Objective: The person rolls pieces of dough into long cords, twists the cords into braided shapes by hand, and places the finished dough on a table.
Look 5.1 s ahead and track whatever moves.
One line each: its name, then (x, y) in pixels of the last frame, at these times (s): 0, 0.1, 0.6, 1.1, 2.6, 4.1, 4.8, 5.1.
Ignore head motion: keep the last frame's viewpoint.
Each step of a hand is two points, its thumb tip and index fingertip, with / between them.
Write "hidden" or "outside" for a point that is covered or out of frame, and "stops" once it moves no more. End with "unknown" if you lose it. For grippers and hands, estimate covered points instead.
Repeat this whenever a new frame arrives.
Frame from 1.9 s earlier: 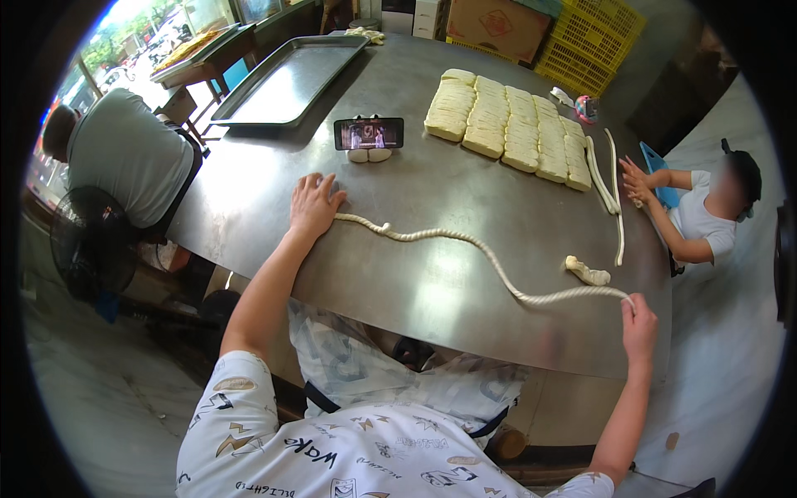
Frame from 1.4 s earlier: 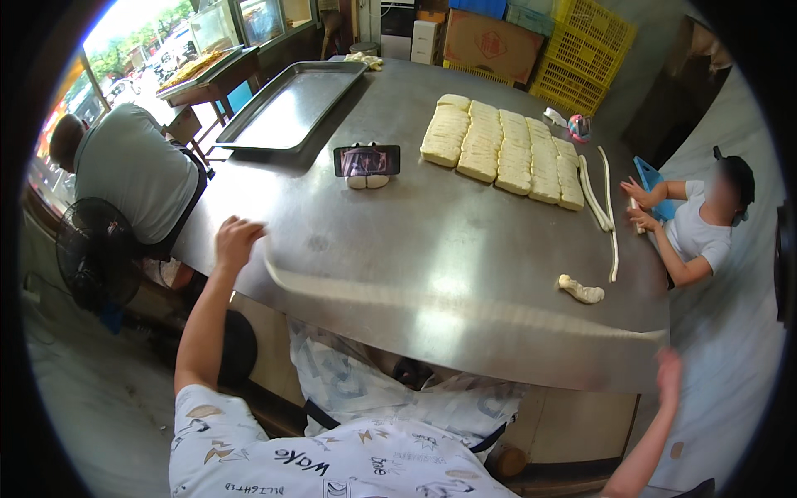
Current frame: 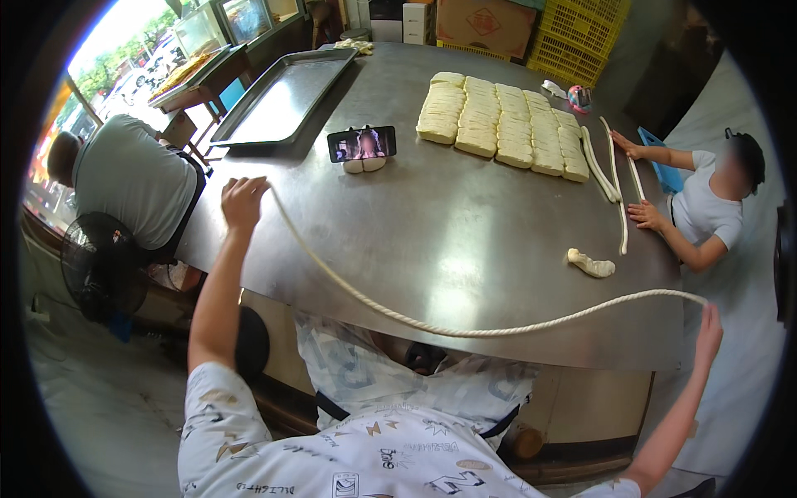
twisted dough cord: (458, 334) (476, 308) (500, 217) (487, 218) (459, 277) (383, 286) (430, 262) (421, 292)
left hand: (266, 184)/(262, 181) (289, 194)/(290, 196) (304, 259)/(300, 246) (309, 197)/(300, 179) (454, 242)/(455, 237) (326, 238)/(329, 232) (360, 278)/(358, 269) (400, 296)/(380, 255)
right hand: (707, 308)/(705, 312) (698, 287)/(695, 293) (625, 375)/(623, 366) (662, 290)/(662, 291) (484, 318)/(485, 318) (444, 316)/(447, 303) (484, 297)/(490, 274) (453, 320)/(465, 289)

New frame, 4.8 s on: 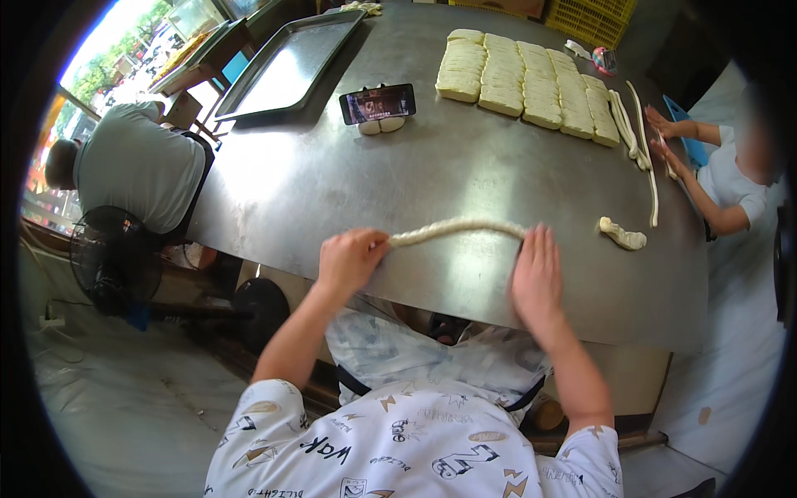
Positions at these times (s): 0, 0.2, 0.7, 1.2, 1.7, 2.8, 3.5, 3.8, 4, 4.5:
twisted dough cord: (456, 225) (447, 258) (461, 265) (474, 222) (506, 218) (301, 49) stops
pale dough piece: (621, 237) (621, 237) (621, 237) (621, 237) (621, 237) (621, 237) (618, 216) (541, 220) (501, 236) (486, 232)
left hand: (382, 245)/(380, 235) (425, 262)/(403, 219) (412, 279)/(417, 259) (470, 243)/(458, 213) (504, 236)/(488, 215) (346, 130)/(338, 108) (527, 232)/(526, 191) (519, 241)/(520, 212) (482, 242)/(485, 220) (439, 240)/(452, 216)
right hand: (514, 263)/(520, 239) (481, 287)/(493, 255) (490, 286)/(495, 254) (486, 229)/(480, 222) (514, 225)/(510, 212) (462, 147)/(468, 115) (607, 214)/(622, 211) (543, 222)/(554, 212) (512, 244)/(523, 231) (525, 249)/(527, 232)

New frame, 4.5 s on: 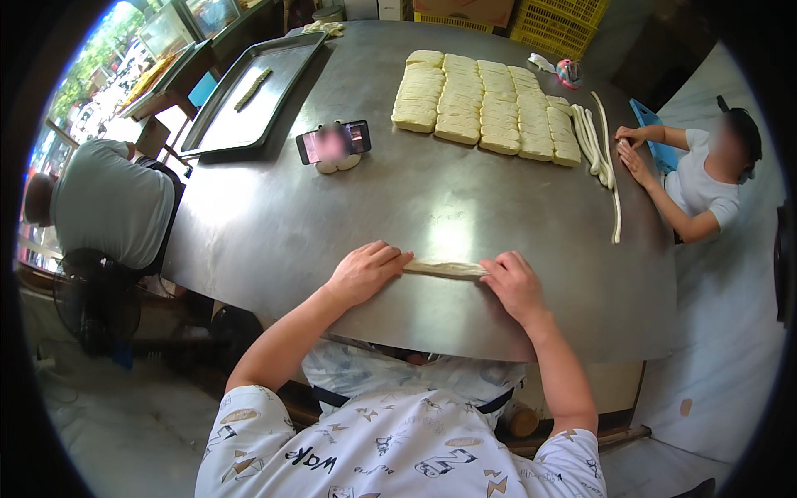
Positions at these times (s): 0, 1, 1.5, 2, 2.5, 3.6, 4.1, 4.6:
pale dough piece: (445, 269) (437, 252) (438, 264) (434, 253) (433, 251) (411, 270) (422, 238) (412, 303)
left hand: (400, 277)/(412, 253) (416, 243)/(410, 214) (366, 236)/(345, 208) (351, 247)/(341, 216) (396, 243)/(395, 214) (288, 234)/(268, 213) (283, 221)/(270, 198) (282, 242)/(266, 217)
right hand: (485, 280)/(486, 265) (457, 260)/(466, 230) (513, 269)/(525, 241) (525, 269)/(538, 243) (395, 252)/(394, 225) (523, 284)/(531, 257) (554, 266)/(562, 241) (548, 286)/(556, 260)

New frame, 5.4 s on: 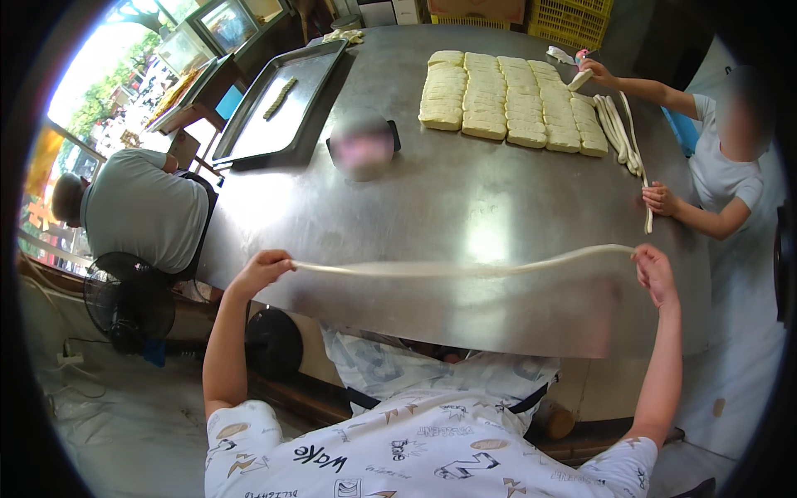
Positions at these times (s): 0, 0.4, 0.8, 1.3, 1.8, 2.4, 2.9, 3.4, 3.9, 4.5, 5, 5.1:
pale dough piece: (463, 269) (435, 258) (461, 264) (464, 265) (459, 255) (465, 279) (468, 287) (473, 250) (459, 234) (461, 280) (460, 260) (458, 237)
left hand: (294, 265)/(294, 272) (263, 230)/(255, 231) (392, 252)/(386, 227) (376, 247)/(384, 241) (425, 257)/(414, 220) (399, 293)/(399, 262) (413, 293)/(400, 248) (422, 248)/(400, 211) (436, 244)/(420, 201) (438, 282)/(425, 240) (447, 253)/(427, 214) (456, 240)/(438, 199)
right hand: (626, 271)/(627, 276) (607, 275)/(608, 271) (513, 260)/(509, 240) (555, 245)/(556, 242) (535, 273)/(526, 256) (556, 284)/(552, 276) (556, 277)/(557, 274) (556, 248)/(556, 242) (534, 246)/(537, 229) (538, 286)/(541, 286) (536, 258)/(536, 256) (523, 239)/(523, 231)

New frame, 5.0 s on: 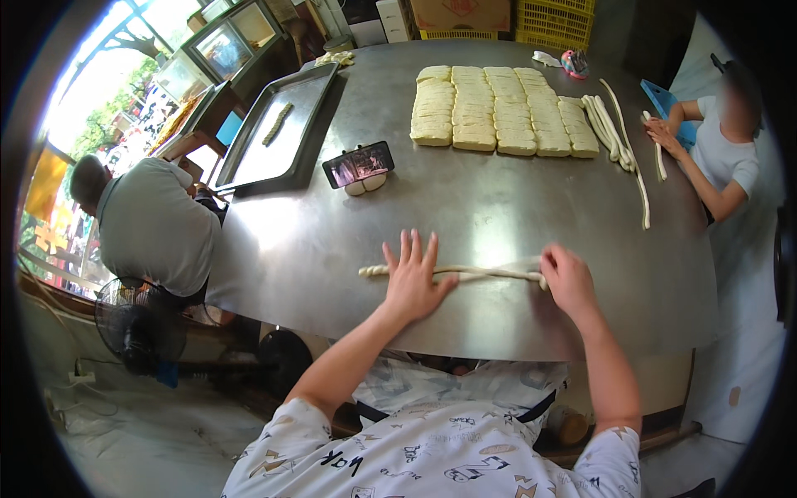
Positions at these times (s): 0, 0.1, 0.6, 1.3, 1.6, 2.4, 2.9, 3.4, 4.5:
pale dough piece: (463, 271) (461, 249) (462, 256) (466, 281) (463, 295) (465, 284) (475, 249) (469, 251) (454, 255)
left hand: (450, 266)/(429, 228) (459, 252)/(440, 212) (464, 259)/(450, 219) (469, 304)/(462, 257) (461, 322)/(459, 276) (478, 292)/(456, 249) (486, 242)/(459, 209) (487, 255)/(467, 216) (504, 258)/(483, 216)
right hand: (540, 266)/(539, 264) (525, 247)/(525, 239) (521, 264)/(522, 250) (550, 276)/(552, 263) (524, 345)/(528, 322) (544, 276)/(546, 273) (542, 230)/(545, 228) (533, 251)/(533, 244) (531, 249)/(533, 240)

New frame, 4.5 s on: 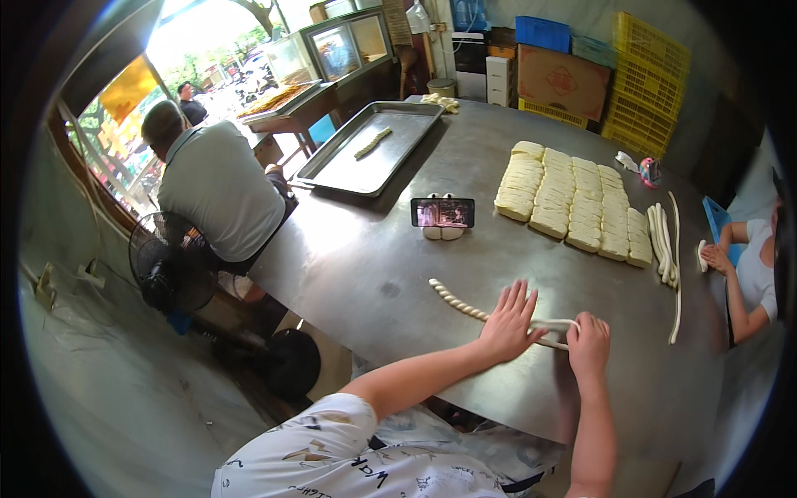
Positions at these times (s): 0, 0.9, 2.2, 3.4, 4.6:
left hand: (544, 338)/(538, 296) (543, 363)/(544, 320) (560, 361)/(562, 315) (549, 396)/(560, 352) (561, 393)/(574, 348)
right hand: (568, 338)/(573, 331) (571, 356)/(575, 355) (566, 346)/(571, 342) (555, 380)/(558, 371) (573, 369)/(577, 361)

